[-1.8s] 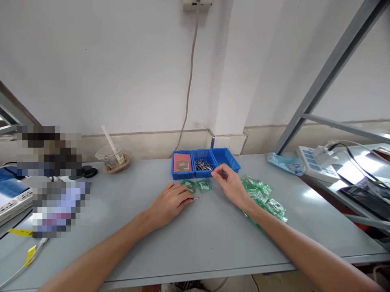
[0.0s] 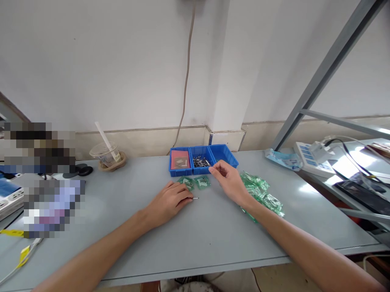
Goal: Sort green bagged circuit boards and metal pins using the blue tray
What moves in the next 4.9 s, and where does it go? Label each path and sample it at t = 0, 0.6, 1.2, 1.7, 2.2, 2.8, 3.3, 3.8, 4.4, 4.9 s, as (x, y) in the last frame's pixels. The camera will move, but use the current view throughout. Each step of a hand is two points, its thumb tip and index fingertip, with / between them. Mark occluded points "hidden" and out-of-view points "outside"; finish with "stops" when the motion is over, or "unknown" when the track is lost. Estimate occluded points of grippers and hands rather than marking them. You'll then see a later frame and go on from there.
small metal pin: (208, 163) (194, 191) hidden hidden hidden hidden hidden hidden hidden hidden
small metal pin: (195, 198) (194, 195) (194, 193) (200, 184) (210, 165) stops
left hand: (191, 199)/(193, 200) (189, 193)/(191, 193) (191, 196)/(189, 198) (189, 194)/(188, 193) (187, 194)/(188, 184) (189, 194)/(187, 183) (183, 183)/(179, 185) (188, 193)/(190, 185) (180, 196)/(191, 183) (183, 192)/(189, 184)
right hand: (210, 167)/(215, 175) (198, 190)/(198, 189) (197, 193)/(198, 193) (202, 179)/(206, 182) (211, 166)/(211, 168) (210, 168)/(209, 167) stops

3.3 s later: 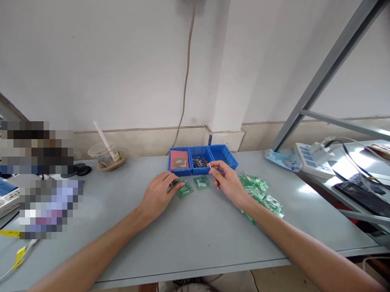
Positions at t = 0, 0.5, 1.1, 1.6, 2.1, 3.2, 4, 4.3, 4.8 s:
green bagged circuit board: (182, 187) (184, 189) (184, 189) (182, 189) (181, 195) (181, 195) (183, 193) stops
left hand: (183, 183)/(179, 185) (187, 194)/(189, 185) (179, 196)/(190, 183) (182, 192)/(188, 184) (178, 183)/(175, 188) (184, 204)/(188, 187) (185, 198)/(187, 191) (187, 197)/(185, 193) (185, 193)/(188, 192)
right hand: (211, 168)/(209, 167) (210, 169)/(209, 168) (210, 170)/(208, 169) (210, 170)/(208, 169) (210, 169)/(208, 169) (209, 171)/(209, 170) (210, 168)/(211, 176) (212, 166)/(210, 171) (199, 189)/(196, 185)

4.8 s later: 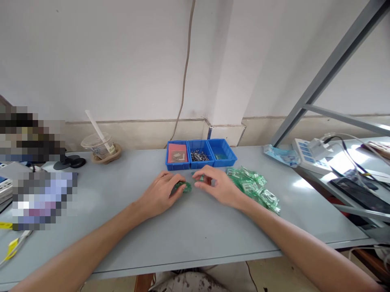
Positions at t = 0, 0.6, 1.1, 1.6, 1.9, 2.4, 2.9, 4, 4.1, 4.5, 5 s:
green bagged circuit board: (200, 178) (198, 178) (199, 178) (190, 184) (189, 183) (188, 184) (190, 186) (189, 183) (186, 181) (189, 176) (190, 183)
left hand: (184, 187)/(186, 185) (185, 193)/(186, 188) (188, 190)/(187, 182) (185, 186)/(189, 180) (184, 182)/(183, 185) (184, 183)/(184, 189) (185, 184)/(185, 187) (186, 184)/(181, 189) (186, 183)/(181, 188) (182, 183)/(188, 168) (182, 180)/(186, 181)
right hand: (197, 183)/(194, 179) (199, 184)/(194, 177) (203, 172)/(199, 175) (197, 177)/(198, 172) (197, 177)/(196, 180) (195, 184)/(199, 188) (194, 185)/(195, 186) (194, 186)/(196, 181) (196, 184)/(199, 180) (200, 181)/(196, 180) (198, 177)/(199, 174)

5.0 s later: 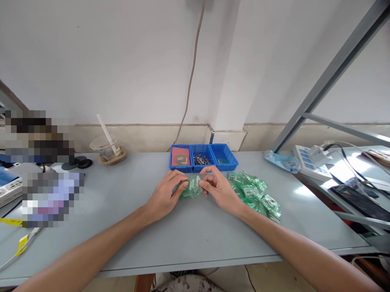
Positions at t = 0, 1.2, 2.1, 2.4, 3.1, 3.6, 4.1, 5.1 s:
green bagged circuit board: (193, 186) (196, 185) (191, 186) (192, 186) (192, 186) (192, 185) (219, 154) (223, 158)
left hand: (186, 183)/(189, 184) (188, 187)/(191, 184) (187, 185)/(188, 186) (189, 187)/(190, 187) (183, 192)/(191, 177) (189, 188)/(188, 192) (193, 198)/(189, 184) (188, 185)/(192, 185)
right hand: (201, 180)/(201, 178) (203, 179)/(205, 178) (198, 188)/(197, 186) (198, 189)/(199, 192) (199, 186)/(200, 182) (198, 187)/(199, 187) (224, 156)/(224, 160) (199, 188)/(198, 189)

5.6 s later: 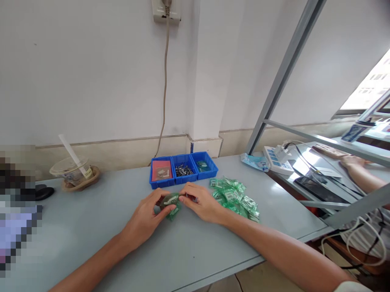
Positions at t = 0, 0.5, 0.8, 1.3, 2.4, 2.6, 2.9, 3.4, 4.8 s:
green bagged circuit board: (171, 200) (172, 201) (175, 203) (175, 200) (177, 190) (176, 196) (176, 200) stops
left hand: (173, 204)/(171, 203) (174, 206)/(169, 214) (172, 203)/(172, 208) (172, 204)/(169, 211) (168, 202)/(178, 195) (168, 203)/(176, 193) (170, 205)/(176, 194) (167, 200)/(165, 206) (170, 202)/(169, 204)
right hand: (181, 199)/(181, 203) (178, 204)/(181, 207) (179, 207)/(180, 206) (179, 206)/(180, 204) (183, 192)/(179, 188) (181, 192)/(181, 193) (180, 191)/(184, 196) (176, 211)/(178, 201) (177, 204)/(179, 206)

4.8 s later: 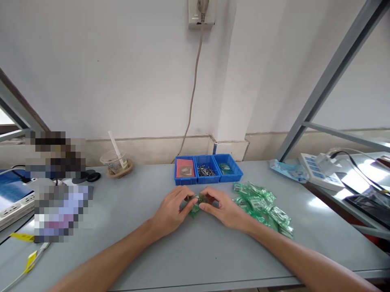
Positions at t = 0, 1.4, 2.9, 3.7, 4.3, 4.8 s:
green bagged circuit board: (199, 200) (200, 192) (197, 200) (198, 196) stops
left hand: (195, 200)/(194, 201) (193, 201)/(200, 199) (192, 196)/(193, 197) (189, 197)/(197, 189) (194, 196)/(193, 201) (192, 198)/(194, 188)
right hand: (201, 202)/(203, 204) (210, 188)/(205, 187) (205, 198)/(201, 197) (207, 192)/(207, 194) (205, 195)/(207, 198) (203, 197)/(210, 204)

